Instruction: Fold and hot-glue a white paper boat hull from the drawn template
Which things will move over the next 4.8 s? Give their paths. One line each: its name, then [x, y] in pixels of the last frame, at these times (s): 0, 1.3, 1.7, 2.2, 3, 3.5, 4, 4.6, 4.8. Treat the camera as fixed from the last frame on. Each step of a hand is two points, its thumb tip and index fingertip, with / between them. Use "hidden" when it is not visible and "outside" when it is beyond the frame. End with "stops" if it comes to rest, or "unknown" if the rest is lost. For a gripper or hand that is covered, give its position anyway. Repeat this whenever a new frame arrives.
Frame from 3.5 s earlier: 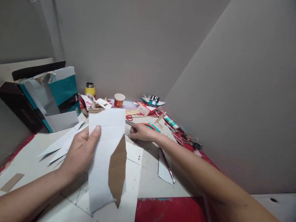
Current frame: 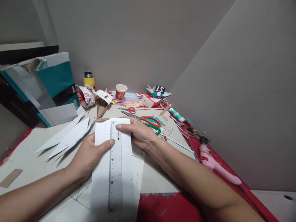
white rectangular cardboard sheet: [114, 166] [115, 133] [112, 130] stops
clear plastic ruler: [116, 165] [118, 132] [116, 131] stops
left hand: [117, 137]/[114, 131] [120, 146]/[122, 135] [118, 145]/[119, 134] [120, 147]/[119, 132] [119, 142]/[118, 133] [118, 142]/[118, 133] [120, 145]/[119, 132] [119, 142]/[117, 132] [118, 142]/[117, 131]

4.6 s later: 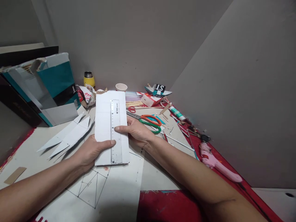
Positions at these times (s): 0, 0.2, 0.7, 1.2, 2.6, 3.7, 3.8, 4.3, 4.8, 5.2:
white rectangular cardboard sheet: [111, 128] [111, 127] [108, 134] [104, 137] [107, 149] [109, 157] [110, 157] [111, 160] [111, 160] [112, 163]
clear plastic ruler: [116, 131] [116, 131] [112, 138] [109, 140] [111, 154] [112, 163] [112, 163] [111, 167] [110, 168] [110, 170]
large green and orange scissors: [147, 121] [147, 121] hidden hidden [164, 123] [183, 159] [182, 158] [177, 157] [178, 159] [179, 161]
left hand: [118, 140]/[117, 131] [118, 141]/[117, 130] [109, 126]/[110, 122] [108, 128]/[107, 124] [114, 136]/[114, 132] [117, 144]/[118, 137] [117, 144]/[115, 137] [119, 148]/[118, 140] [119, 149]/[121, 139] [120, 152]/[121, 140]
right hand: [115, 131]/[113, 121] [115, 131]/[112, 121] [113, 138]/[108, 126] [110, 139]/[108, 135] [162, 128]/[161, 127] [191, 176]/[176, 164] [191, 176]/[175, 164] [180, 172]/[165, 157] [190, 175]/[168, 168] [186, 176]/[170, 168]

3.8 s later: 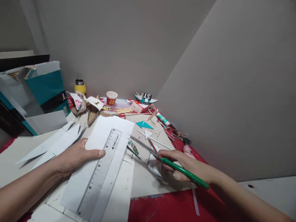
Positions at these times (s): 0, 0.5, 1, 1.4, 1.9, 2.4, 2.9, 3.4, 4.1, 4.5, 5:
white rectangular cardboard sheet: [99, 165] [101, 168] [101, 168] [102, 171] [102, 171] [101, 171] [101, 171] [101, 172] [100, 173] [101, 176] [100, 177]
clear plastic ruler: [101, 171] [101, 175] [100, 176] [100, 179] [100, 179] [99, 179] [99, 179] [99, 180] [98, 182] [100, 184] [99, 185]
large green and orange scissors: [166, 162] [162, 161] [163, 163] [164, 165] [163, 164] [164, 164] [164, 165] [164, 166] [162, 167] [160, 168] [160, 168]
left hand: [107, 151]/[106, 145] [109, 155]/[109, 148] [109, 156]/[111, 146] [110, 159]/[111, 147] [109, 158]/[111, 147] [109, 158]/[107, 150] [109, 158]/[107, 149] [109, 158]/[110, 149] [109, 160]/[110, 150] [111, 165]/[114, 158] [109, 165]/[110, 155]
right hand: [173, 177]/[162, 168] [165, 175]/[153, 162] [172, 177]/[155, 172] [169, 178]/[157, 172] [168, 176]/[159, 173] [164, 175]/[157, 173] [159, 171]/[159, 176] [160, 174]/[165, 177] [159, 174]/[167, 179] [158, 177]/[159, 181] [156, 175]/[166, 180]

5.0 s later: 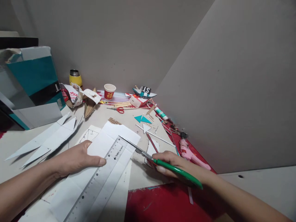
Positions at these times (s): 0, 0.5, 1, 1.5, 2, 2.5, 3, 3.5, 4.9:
white rectangular cardboard sheet: [98, 171] [98, 174] [98, 175] [98, 177] [97, 183] [88, 168] [92, 153] [93, 156] [92, 151]
clear plastic ruler: [96, 180] [98, 183] [98, 185] [98, 186] [98, 191] [92, 170] [98, 153] [98, 155] [97, 149]
large green and orange scissors: [158, 162] [155, 162] [153, 162] [150, 162] [147, 162] [147, 129] [136, 121] [144, 129] [144, 129]
pointed brown cardboard piece with printed back: [134, 147] [134, 147] [134, 147] [134, 147] [134, 147] [134, 147] [134, 147] [118, 135] [112, 134]
teal and white cardboard strip: hidden hidden hidden hidden [128, 142] [121, 147] [121, 147] hidden hidden
left hand: [107, 159]/[108, 150] [110, 165]/[113, 158] [110, 167]/[112, 157] [109, 168]/[112, 157] [110, 174]/[111, 165] [104, 145]/[104, 142] [98, 134]/[94, 131] [95, 135]/[94, 132] [94, 134]/[95, 132]
right hand: [154, 168]/[164, 173] [153, 169]/[159, 174] [152, 169]/[159, 174] [149, 168]/[158, 173] [144, 167]/[154, 171] [143, 130]/[147, 134] [132, 133]/[133, 123] [126, 141]/[118, 132] [115, 138]/[111, 136]

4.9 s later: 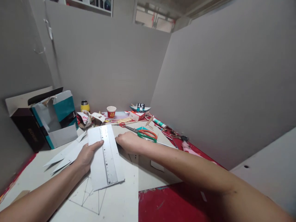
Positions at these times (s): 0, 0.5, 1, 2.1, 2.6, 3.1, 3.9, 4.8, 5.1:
pointed brown cardboard piece with printed back: [119, 143] [128, 149] stops
teal and white cardboard strip: hidden [130, 135] hidden [134, 127] stops
right hand: [122, 146]/[119, 145] [128, 129]/[129, 131] unknown

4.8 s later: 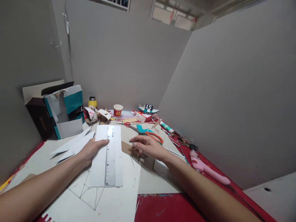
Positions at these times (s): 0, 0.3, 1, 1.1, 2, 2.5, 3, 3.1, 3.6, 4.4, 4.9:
white rectangular cardboard sheet: [107, 155] [108, 155] [120, 168] [121, 165] [114, 160] [114, 160] [116, 174] [116, 175] [125, 137] [125, 131] [127, 156]
clear plastic ruler: [111, 155] [112, 155] [124, 166] [127, 165] [143, 152] [145, 158] [147, 167] [147, 167] [147, 167] [147, 167] hidden
left hand: [111, 141]/[110, 141] [113, 142]/[112, 141] [122, 152]/[121, 147] [122, 152]/[123, 149] [116, 147]/[116, 147] [117, 147]/[117, 142] [122, 157]/[126, 153] [123, 159]/[127, 155] [104, 131]/[109, 132] [112, 138]/[114, 141] [116, 144]/[117, 152]
right hand: [132, 145]/[130, 144] [132, 146]/[130, 146] [122, 158]/[120, 148] [124, 156]/[122, 147] [141, 135]/[138, 133] [139, 137]/[137, 131] [136, 134]/[132, 142] [135, 138]/[131, 149] [141, 131]/[140, 133] [138, 134]/[135, 133] [136, 144]/[132, 147]

